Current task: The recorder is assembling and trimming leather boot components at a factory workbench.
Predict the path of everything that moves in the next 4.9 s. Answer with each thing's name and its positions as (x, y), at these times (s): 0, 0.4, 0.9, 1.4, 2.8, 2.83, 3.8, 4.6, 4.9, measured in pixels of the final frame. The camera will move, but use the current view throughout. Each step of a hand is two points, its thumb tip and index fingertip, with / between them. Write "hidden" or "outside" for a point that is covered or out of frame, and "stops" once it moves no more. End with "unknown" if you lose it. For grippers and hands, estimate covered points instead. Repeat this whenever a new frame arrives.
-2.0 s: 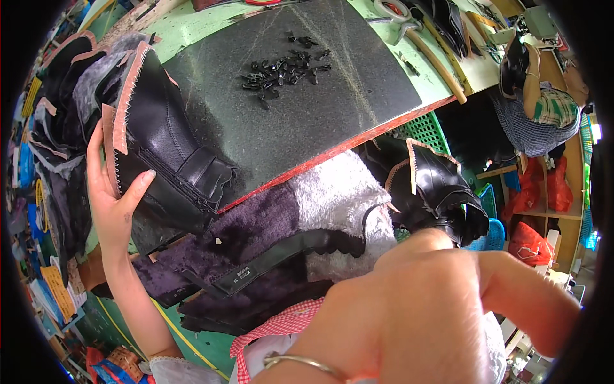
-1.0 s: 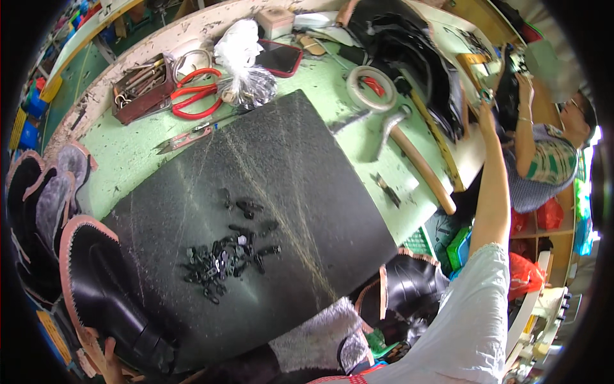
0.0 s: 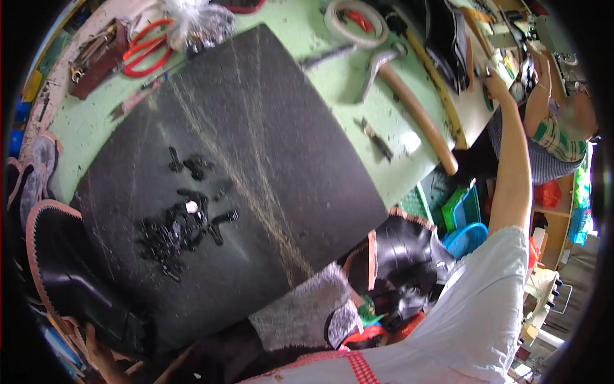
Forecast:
black leather boot upper with fur lining: (82, 283) (74, 276) (81, 270) (76, 273) (142, 358) (141, 364) (143, 378) (85, 93) (89, 105)
green-handled scissors: (483, 73) (481, 89) (474, 85) (486, 105) (198, 359) (195, 360) (218, 352) (372, 102) (372, 102)
left hand: (84, 322)/(70, 307) (70, 317)/(56, 301) (71, 319)/(61, 301) (70, 316)/(62, 300) (119, 370)/(108, 361) (122, 376)/(111, 367) outside/(85, 362) (104, 99)/(93, 86) (121, 304)/(123, 297)
right hand: (485, 77)/(486, 72) (482, 83)/(488, 85) (474, 86)/(482, 80) (480, 106)/(484, 111) outside/(200, 362) outside/(196, 363) outside/(240, 365) (288, 209)/(274, 191) (199, 177)/(175, 146)

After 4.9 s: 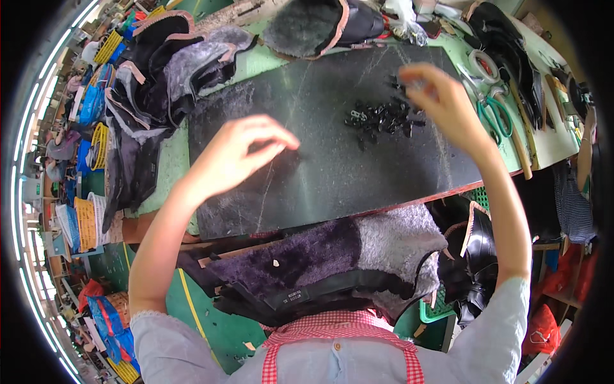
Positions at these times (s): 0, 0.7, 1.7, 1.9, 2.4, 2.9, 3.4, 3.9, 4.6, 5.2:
clear plastic bag of metal buckles: (408, 25) outside (159, 188) stops
black leather boot upper with fur lining: (336, 264) (336, 264) (299, 266) (332, 252) (331, 257) (316, 267) (335, 267) (349, 273) (347, 263) (347, 262)
small black zipper slider: hidden hidden hidden hidden (361, 140) (358, 168) (377, 193) (355, 239) (316, 239) (329, 233)
left hand: (283, 146)/(293, 142) (214, 210)/(219, 203) (206, 274)/(211, 261) (298, 227)/(287, 224) (267, 232)/(273, 222) (227, 248)/(228, 238) (301, 252)/(302, 252) (328, 255)/(323, 250) (313, 246)/(307, 242) (325, 238)/(320, 236)
right hand: (416, 93)/(409, 73) outside (290, 318)/(288, 260) (296, 313)/(285, 281) (364, 144)/(365, 134) (360, 174)/(358, 160) (381, 194)/(366, 182) (353, 254)/(358, 234) (397, 259)/(401, 255) (387, 246)/(385, 238)

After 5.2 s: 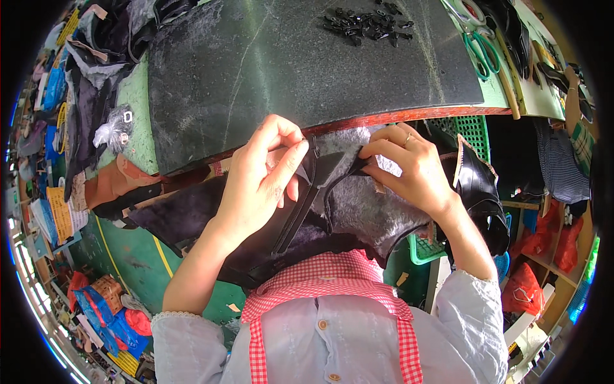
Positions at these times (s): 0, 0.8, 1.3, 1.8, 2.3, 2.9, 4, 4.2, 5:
black leather boot upper with fur lining: (326, 197) (295, 201) (302, 198) (295, 199) (293, 212) (293, 225) stops
small black zipper slider: (309, 142) (272, 169) (277, 159) (269, 163) (275, 172) (285, 190) (292, 192) (294, 191) (298, 192)
left hand: (305, 147)/(298, 147) (263, 174)/(255, 172) (267, 161)/(261, 162) (264, 165)/(257, 165) (271, 173)/(269, 171) (270, 186)/(281, 178) (280, 195)/(288, 181) (281, 194)/(290, 182) (287, 197)/(292, 186)
right hand: (376, 165)/(374, 154) (386, 180)/(393, 163) (367, 170)/(366, 159) (342, 185)/(351, 171) (321, 206)/(328, 188) (310, 214)/(314, 200) (306, 201)/(323, 192) (305, 202)/(322, 194) (308, 203)/(326, 199)

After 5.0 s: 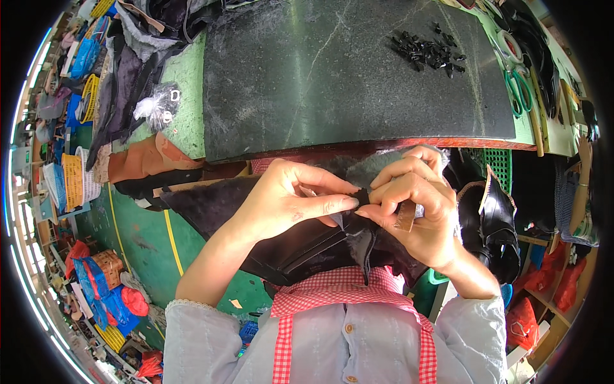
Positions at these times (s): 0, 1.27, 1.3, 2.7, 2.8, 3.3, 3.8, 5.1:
black leather boot upper with fur lining: (350, 230) (348, 227) (343, 218) (265, 102) (267, 103) (267, 107) (272, 114) (265, 133)
small black zipper slider: (359, 200) hidden hidden (316, 116) (314, 116) (323, 101) (330, 119) (328, 121)
left hand: (348, 203)/(351, 193) (357, 164)/(355, 177) (357, 161)/(355, 172) (305, 142)/(322, 129) (304, 146)/(315, 138) (313, 147)/(318, 132) (305, 164)/(317, 138) (316, 186)/(328, 162)
right hand: (366, 211)/(389, 209) (366, 217)/(369, 200) (364, 223)/(365, 206) (326, 133)/(332, 112) (325, 135)/(329, 114) (325, 106)/(336, 92) (337, 129)/(347, 114) (344, 110)/(354, 97)

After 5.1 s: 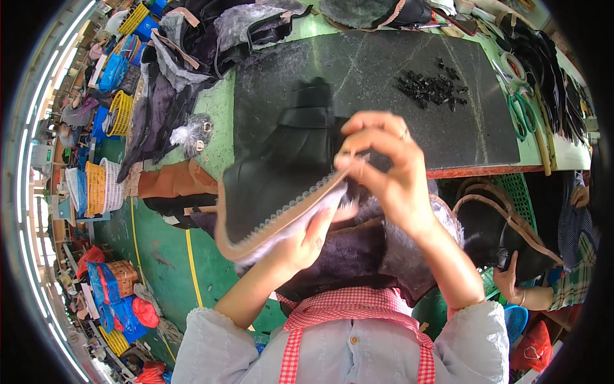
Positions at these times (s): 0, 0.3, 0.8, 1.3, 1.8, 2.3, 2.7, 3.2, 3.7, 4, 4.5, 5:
green-handled scissors: (519, 108) (519, 108) (519, 108) (519, 108) (519, 108) (519, 108) (519, 108) (519, 108) (518, 100) (519, 100) (524, 103) (518, 89)
black leather boot upper with fur lining: (288, 168) (307, 192) (292, 199) (293, 111) (294, 117) (297, 114) (319, 121) (322, 122) (319, 126) (313, 123) (320, 120) (324, 122)
small black zipper slider: (340, 159) (361, 136) (351, 166) (328, 177) (318, 178) (321, 177) (323, 177) (326, 176) (338, 170) (333, 169) (338, 170) (344, 165)
left hand: (329, 214)/(340, 194) (312, 217)/(321, 185) (321, 215)/(305, 161) (286, 127)/(276, 72) (283, 124)/(277, 63) (294, 93)/(282, 65) (307, 99)/(299, 71) (312, 95)/(301, 71) (296, 106)/(294, 93) (289, 106)/(278, 118) (310, 113)/(299, 82) (318, 111)/(309, 80)
right hand: (353, 150)/(361, 139) (367, 143)/(374, 132) (354, 185)/(368, 155) (355, 157)/(343, 172) (343, 153)/(334, 196) (322, 150)/(337, 186) (373, 175)/(380, 204) (510, 113)/(509, 96) (523, 122)/(527, 106) (529, 120)/(533, 109) (524, 120)/(533, 124) (504, 109)/(510, 109)

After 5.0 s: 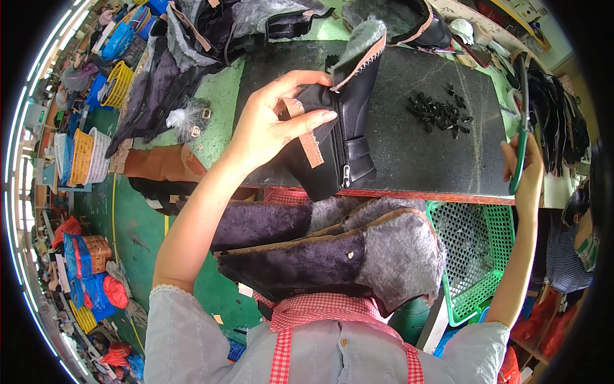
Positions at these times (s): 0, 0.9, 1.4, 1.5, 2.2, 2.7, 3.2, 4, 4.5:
green-handled scissors: (523, 130) (414, 154) (424, 161) (414, 167) (408, 189) (509, 135) stops
black leather boot upper with fur lining: (334, 130) (334, 131) (314, 131) (303, 144) (291, 215) (266, 85) (376, 12) (380, 3) hidden
small black zipper slider: (346, 177) (347, 178) (330, 180) (321, 196) (290, 273) hidden hidden hidden hidden
left hand: (329, 117)/(326, 85) (339, 117)/(338, 70) (316, 108)/(310, 96) (311, 115)/(306, 103) (318, 177)/(321, 125) (286, 134)/(276, 116) (379, 62)/(379, 46) (420, 17)/(417, 29) (239, 281)/(227, 253)
right hand: (505, 145)/(510, 146) (403, 190)/(424, 177) (406, 201)/(425, 169) (403, 208)/(425, 169) (404, 230)/(436, 202) (510, 142)/(518, 136) (505, 148)/(507, 138) (428, 188)/(423, 172) (354, 246)/(353, 223)

